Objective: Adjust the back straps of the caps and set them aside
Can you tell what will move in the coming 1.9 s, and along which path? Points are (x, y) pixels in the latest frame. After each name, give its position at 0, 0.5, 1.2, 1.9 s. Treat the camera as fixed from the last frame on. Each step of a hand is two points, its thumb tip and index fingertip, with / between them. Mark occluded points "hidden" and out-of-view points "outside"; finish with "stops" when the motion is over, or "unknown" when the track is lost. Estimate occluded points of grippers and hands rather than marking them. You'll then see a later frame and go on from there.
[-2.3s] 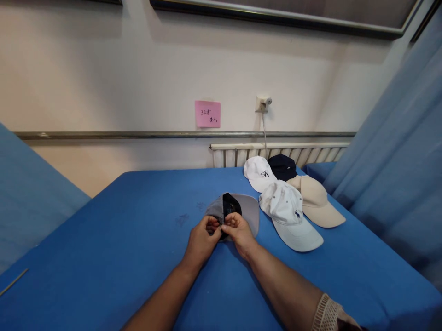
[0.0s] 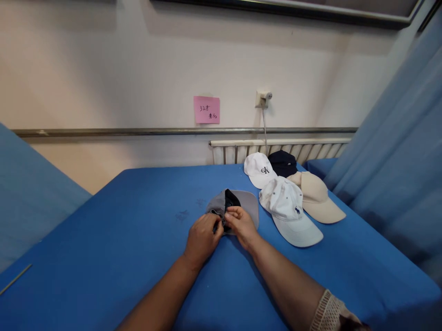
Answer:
left hand: (220, 223)/(221, 224) (220, 218)/(221, 223) (220, 220)/(220, 222) (229, 228)/(229, 225)
right hand: (225, 216)/(228, 211) (225, 213)/(230, 209) (224, 214)/(230, 208) (232, 210)/(233, 206)

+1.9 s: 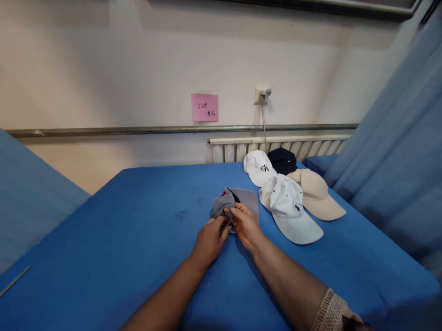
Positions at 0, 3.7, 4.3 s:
gray cap with white lettering: (233, 204) (139, 219) (139, 219)
pale blue cap with small logo: (289, 208) (271, 202) (242, 212)
left hand: (229, 228)/(228, 224) (171, 210)/(170, 203) (214, 232)/(220, 230)
right hand: (232, 209)/(232, 204) (281, 198)/(273, 190) (256, 185)/(251, 181)

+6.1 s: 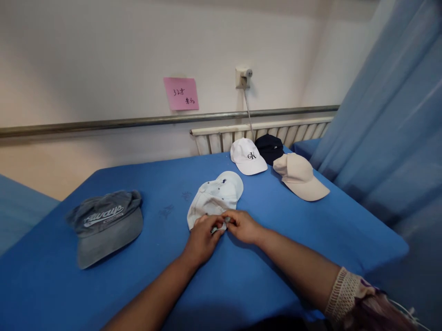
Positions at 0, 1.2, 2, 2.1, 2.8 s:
left hand: (222, 229)/(224, 223) (198, 210)/(196, 213) (210, 229)/(211, 232) (205, 227)/(207, 228) (177, 214)/(181, 210)
right hand: (229, 226)/(218, 223) (221, 226)/(219, 219) (212, 235)/(217, 227) (213, 234)/(217, 226) (216, 230)/(220, 222)

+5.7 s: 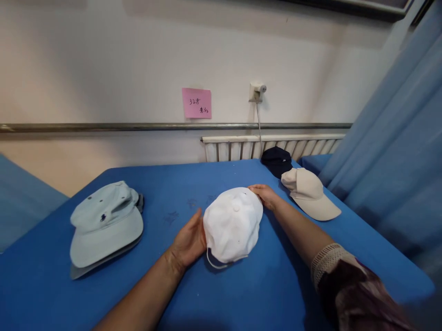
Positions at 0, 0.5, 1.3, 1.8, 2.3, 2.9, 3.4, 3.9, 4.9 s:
white CK cap: (233, 223) (229, 214) (223, 199) (222, 204) (220, 201) (218, 203) (210, 227) (201, 253) (132, 225)
right hand: (249, 189)/(249, 189) (235, 233)/(229, 232) (238, 216)/(241, 222) (233, 233)/(237, 239) (232, 235)/(224, 220) (231, 234)/(225, 227) (212, 276)/(209, 248) (227, 228)/(216, 239) (302, 200)/(312, 188)

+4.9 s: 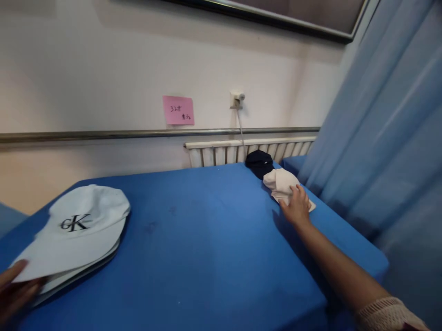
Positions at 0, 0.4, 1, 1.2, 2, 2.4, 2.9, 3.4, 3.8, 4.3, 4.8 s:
white CK cap: (109, 240) (77, 231) stops
beige cap: (286, 188) (286, 187) (290, 191) (246, 182) (211, 203) (208, 202) (215, 214) (217, 211) (218, 210) (221, 208) (221, 212)
right hand: (282, 200)/(291, 189) (278, 183)/(281, 180) (284, 185)/(287, 181) (267, 176)/(260, 166) (212, 188)/(210, 187) (211, 188)/(207, 187) (215, 234)/(206, 219) (216, 234)/(212, 231) (216, 235)/(211, 234) (220, 227)/(217, 209) (213, 239)/(207, 231)

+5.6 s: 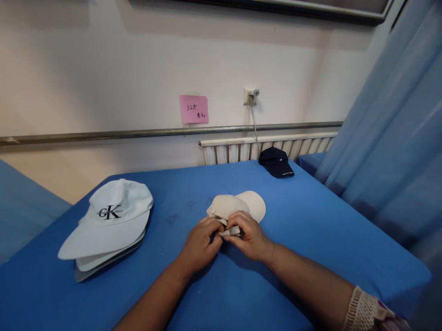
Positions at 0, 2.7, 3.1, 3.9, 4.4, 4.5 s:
beige cap: (235, 208) (112, 210) stops
dark navy cap: (276, 162) (273, 160) (220, 198) (227, 205) stops
left hand: (222, 235)/(224, 241) (224, 221)/(223, 225) unknown
right hand: (226, 236)/(228, 232) (282, 167)/(280, 169) (257, 200)/(260, 199) (226, 238)/(217, 230) (230, 237)/(221, 228) (230, 237)/(220, 226)

